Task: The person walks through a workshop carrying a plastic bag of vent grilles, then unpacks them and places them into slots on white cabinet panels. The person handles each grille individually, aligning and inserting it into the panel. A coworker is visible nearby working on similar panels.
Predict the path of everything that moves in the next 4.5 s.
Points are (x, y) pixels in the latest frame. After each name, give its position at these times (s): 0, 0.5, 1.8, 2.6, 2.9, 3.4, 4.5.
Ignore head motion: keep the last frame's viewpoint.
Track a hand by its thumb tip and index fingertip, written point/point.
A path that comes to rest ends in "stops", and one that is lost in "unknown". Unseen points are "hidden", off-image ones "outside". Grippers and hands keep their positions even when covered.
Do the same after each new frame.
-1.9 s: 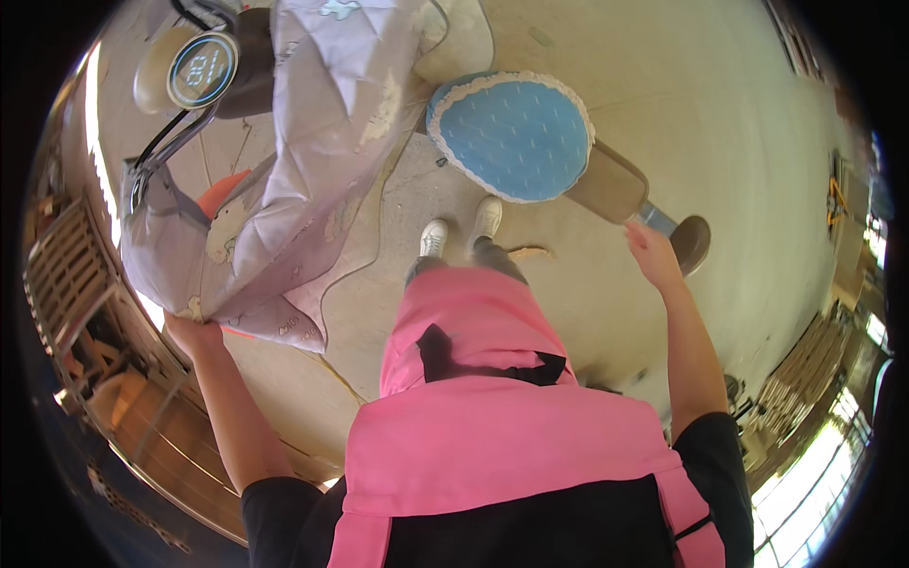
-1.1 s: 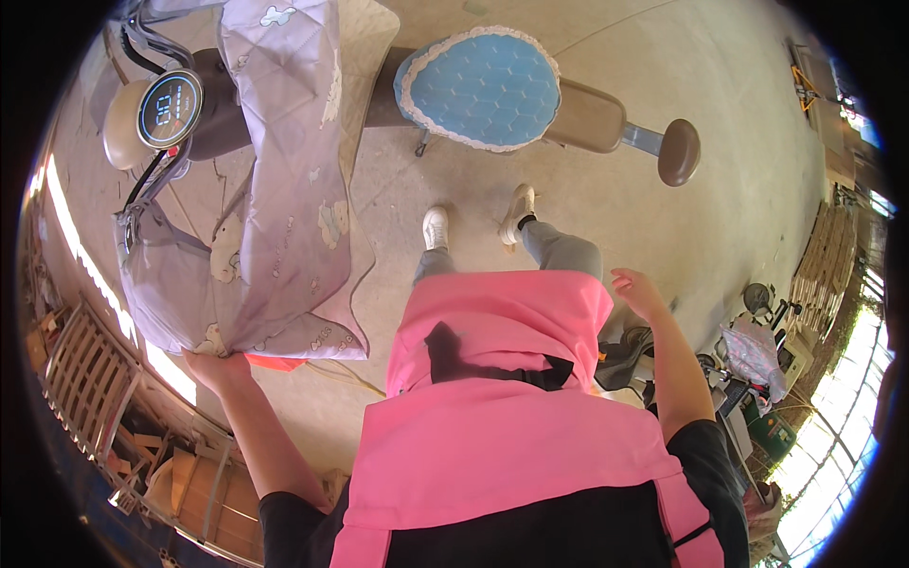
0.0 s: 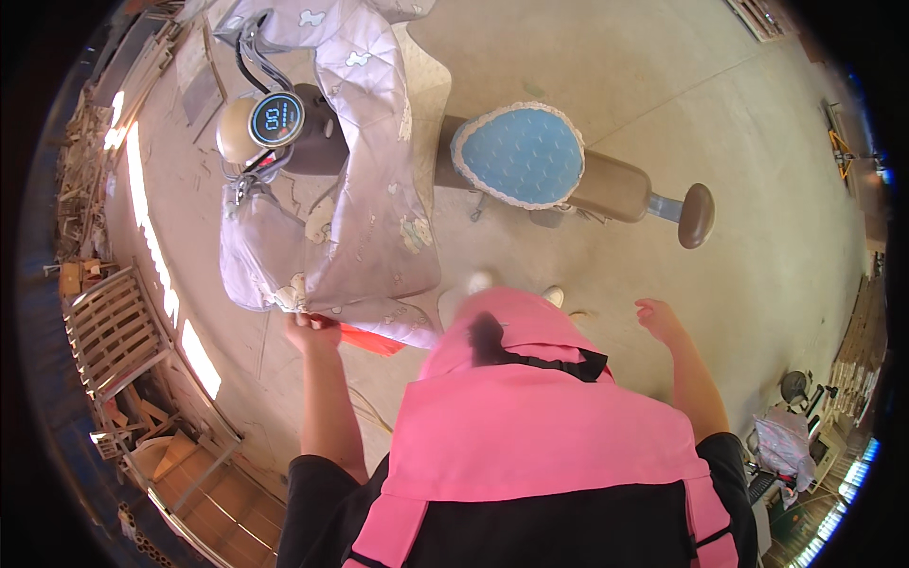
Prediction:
orange plastic bag: (369, 339) (383, 366) (511, 325) (632, 293) (654, 295) (742, 245) (730, 161)
strip of brown tape: (588, 319) (588, 319) (588, 319) (588, 319) (588, 319) (588, 319) (792, 265)
left hand: (288, 308)/(302, 303) (336, 364)/(351, 371) (485, 335)/(477, 337) (617, 319)/(620, 322) (650, 318)/(647, 324) (744, 239)/(743, 245) (732, 139)/(734, 143)
right hand: (642, 319)/(636, 305) (642, 329)/(637, 315) (710, 385)/(707, 376) (776, 332)/(771, 327) (792, 294)/(787, 288) (798, 304)/(794, 300) (788, 289)/(789, 291)

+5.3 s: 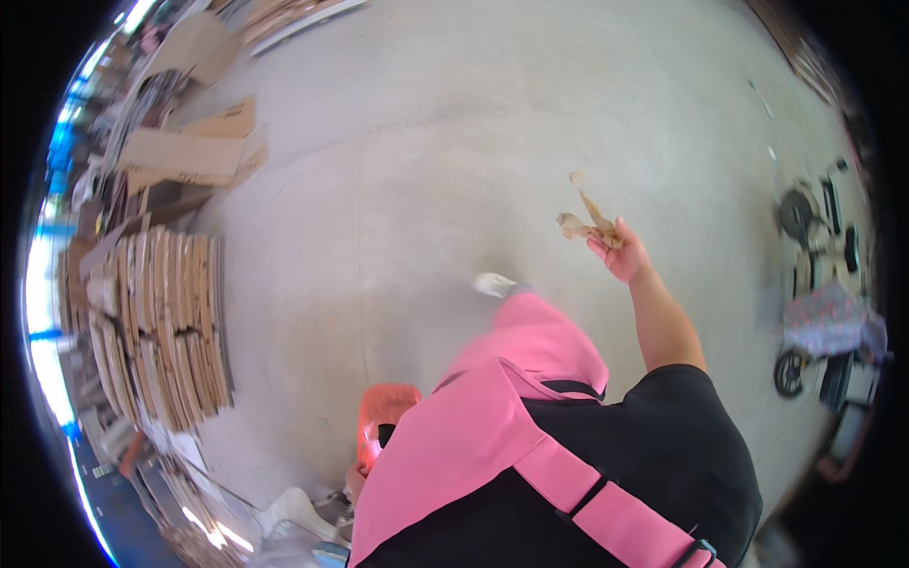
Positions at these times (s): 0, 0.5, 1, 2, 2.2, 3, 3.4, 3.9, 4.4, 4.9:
orange plastic bag: (384, 419) (394, 422) (387, 445) (310, 463) (301, 475) (255, 457) (218, 454) (222, 446) (232, 429) (213, 365)
strip of brown tape: (596, 219) (398, 163) (360, 207) (204, 436) (201, 462) hidden hidden hidden hidden hidden
left hand: (362, 459)/(365, 461) (382, 468)/(382, 469) (385, 472)/(383, 471) (320, 472)/(320, 471) (307, 476)/(304, 474) (231, 449)/(230, 447) (193, 445)/(193, 447) (196, 430)/(195, 435) (209, 406)/(207, 409) (210, 361)/(208, 363)
right hand: (610, 223)/(601, 226) (394, 185)/(389, 183) (372, 186)/(371, 189) (201, 436)/(205, 434) (191, 452)/(185, 443) (305, 547)/(310, 544) (314, 538)/(316, 536) (301, 517)/(300, 515) (267, 484)/(262, 484) (282, 476)/(284, 475)

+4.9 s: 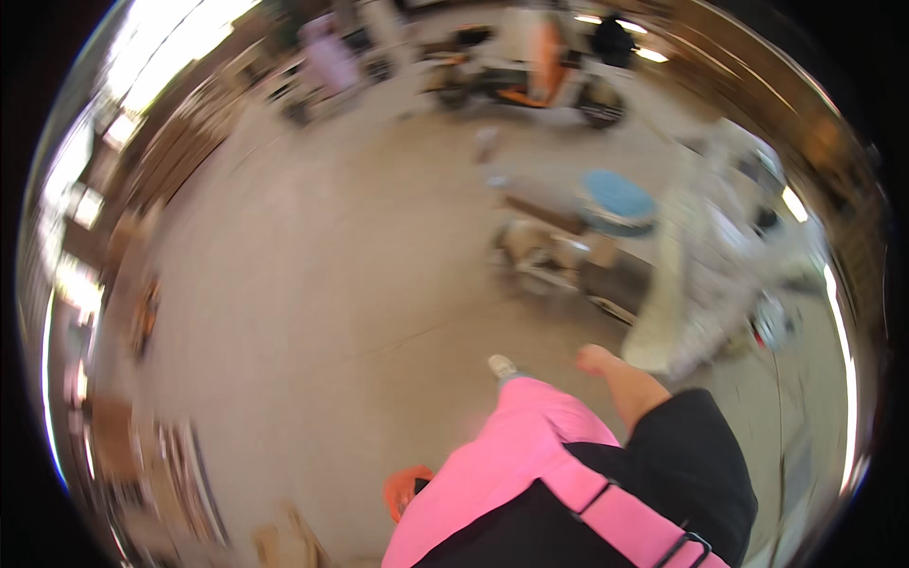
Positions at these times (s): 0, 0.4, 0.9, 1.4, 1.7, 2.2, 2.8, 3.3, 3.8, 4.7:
orange plastic bag: (406, 490) (414, 520) (409, 502) (286, 497) (247, 495) (232, 511) (186, 528) (158, 541) (161, 559) (147, 547)
clear-wrapped pack of vent grilles: hidden hidden hidden hidden hidden hidden hidden hidden (161, 560) (146, 546)
left hand: (402, 495)/(403, 497) (421, 535)/(425, 540) (420, 505)/(424, 511) (295, 513)/(297, 513) (251, 516)/(250, 516) (235, 523)/(233, 523) (189, 543)/(187, 542) (156, 544)/(157, 542) outside (158, 556)/(160, 557)
right hand: (578, 366)/(581, 368) (484, 310)/(484, 309) (298, 338)/(298, 340) (284, 332)/(288, 331) (248, 374)/(249, 372) (212, 412)/(215, 411) (187, 452)/(188, 450) (156, 539)/(156, 543) (152, 554)/(154, 556) (134, 539)/(135, 540)

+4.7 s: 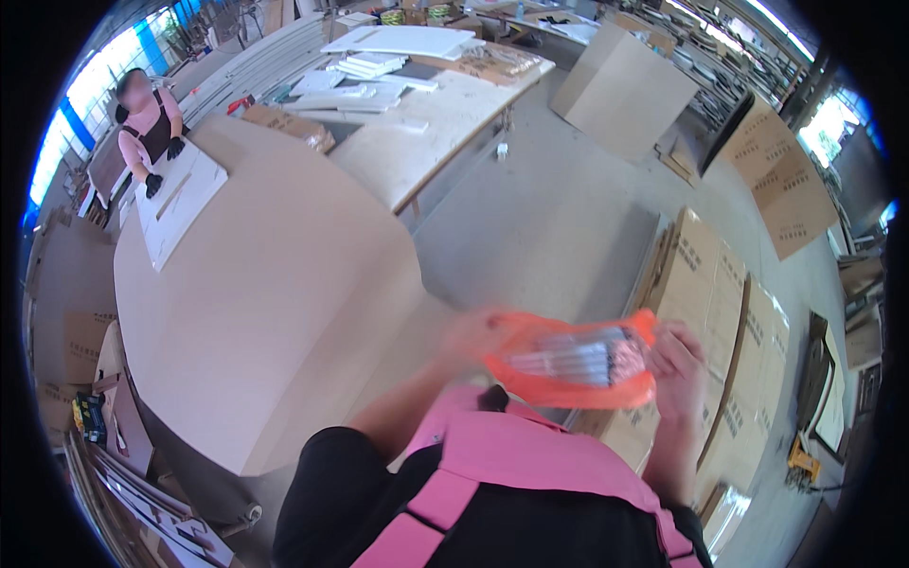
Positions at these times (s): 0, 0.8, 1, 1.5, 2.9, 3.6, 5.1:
orange plastic bag: (571, 362) (675, 111) (661, 81) (630, 33) outside outside outside
clear-wrapped pack of vent grilles: (575, 358) (669, 118) (660, 92) (625, 38) outside outside (394, 44)
left hand: (504, 329)/(503, 317) (666, 143)/(665, 123) (657, 109)/(653, 95) (623, 55)/(616, 45) (506, 1)/outside outside (384, 51)/(388, 59)
right hand: (664, 334)/(660, 329) (700, 98)/(698, 97) (686, 69)/(684, 69) (643, 17)/(642, 17) outside outside outside

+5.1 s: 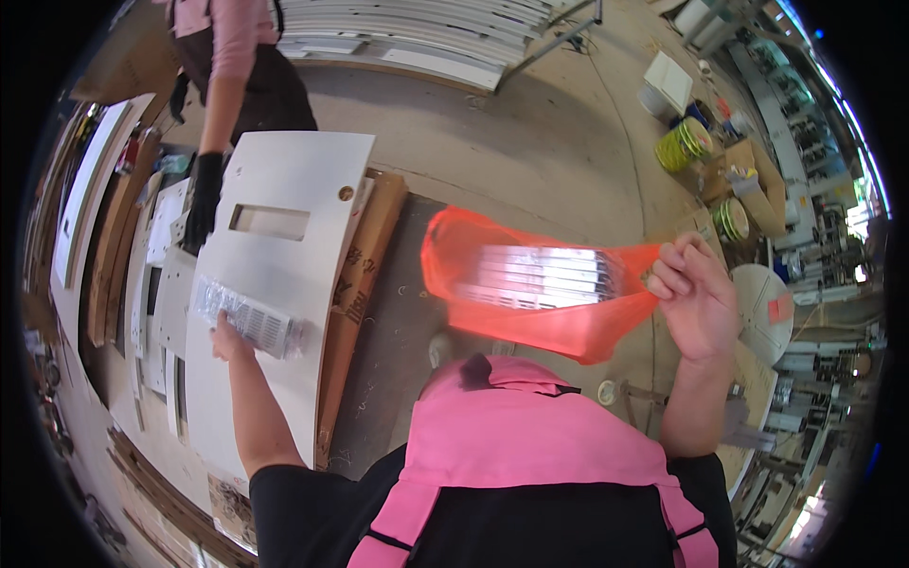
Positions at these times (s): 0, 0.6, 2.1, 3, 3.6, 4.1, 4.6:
orange plastic bag: (537, 288) (654, 225) (773, 167) (777, 155) (748, 165) (745, 182) (743, 186)
clear-wrapped pack of vent grilles: (253, 319) (200, 175) stops
left hand: (219, 313)/(216, 329) (517, 179)/(523, 192) (629, 126)/(620, 125) (669, 97)/(663, 95) (721, 104)/(716, 104) (701, 117)/(696, 117) (716, 112)/(711, 112)
right hand: (691, 252)/(686, 248) (717, 212)/(710, 210) (786, 171)/(785, 171) (791, 158)/(790, 158) (746, 167)/(745, 168) (755, 193)/(752, 193) (743, 190)/(745, 191)

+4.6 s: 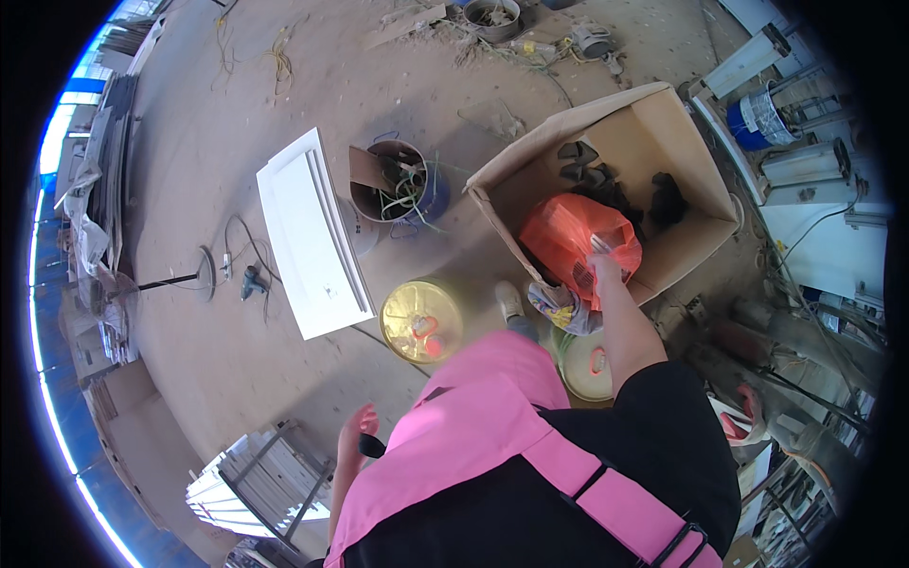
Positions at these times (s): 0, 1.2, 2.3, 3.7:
orange plastic bag: (579, 246) (565, 272) hidden hidden
left hand: (371, 421)/(370, 410) (439, 489)/(437, 480) (456, 540)/(458, 535) outside
right hand: (587, 258)/(591, 262) (487, 356)/(487, 351) (356, 453)/(359, 452) (361, 545)/(359, 539)

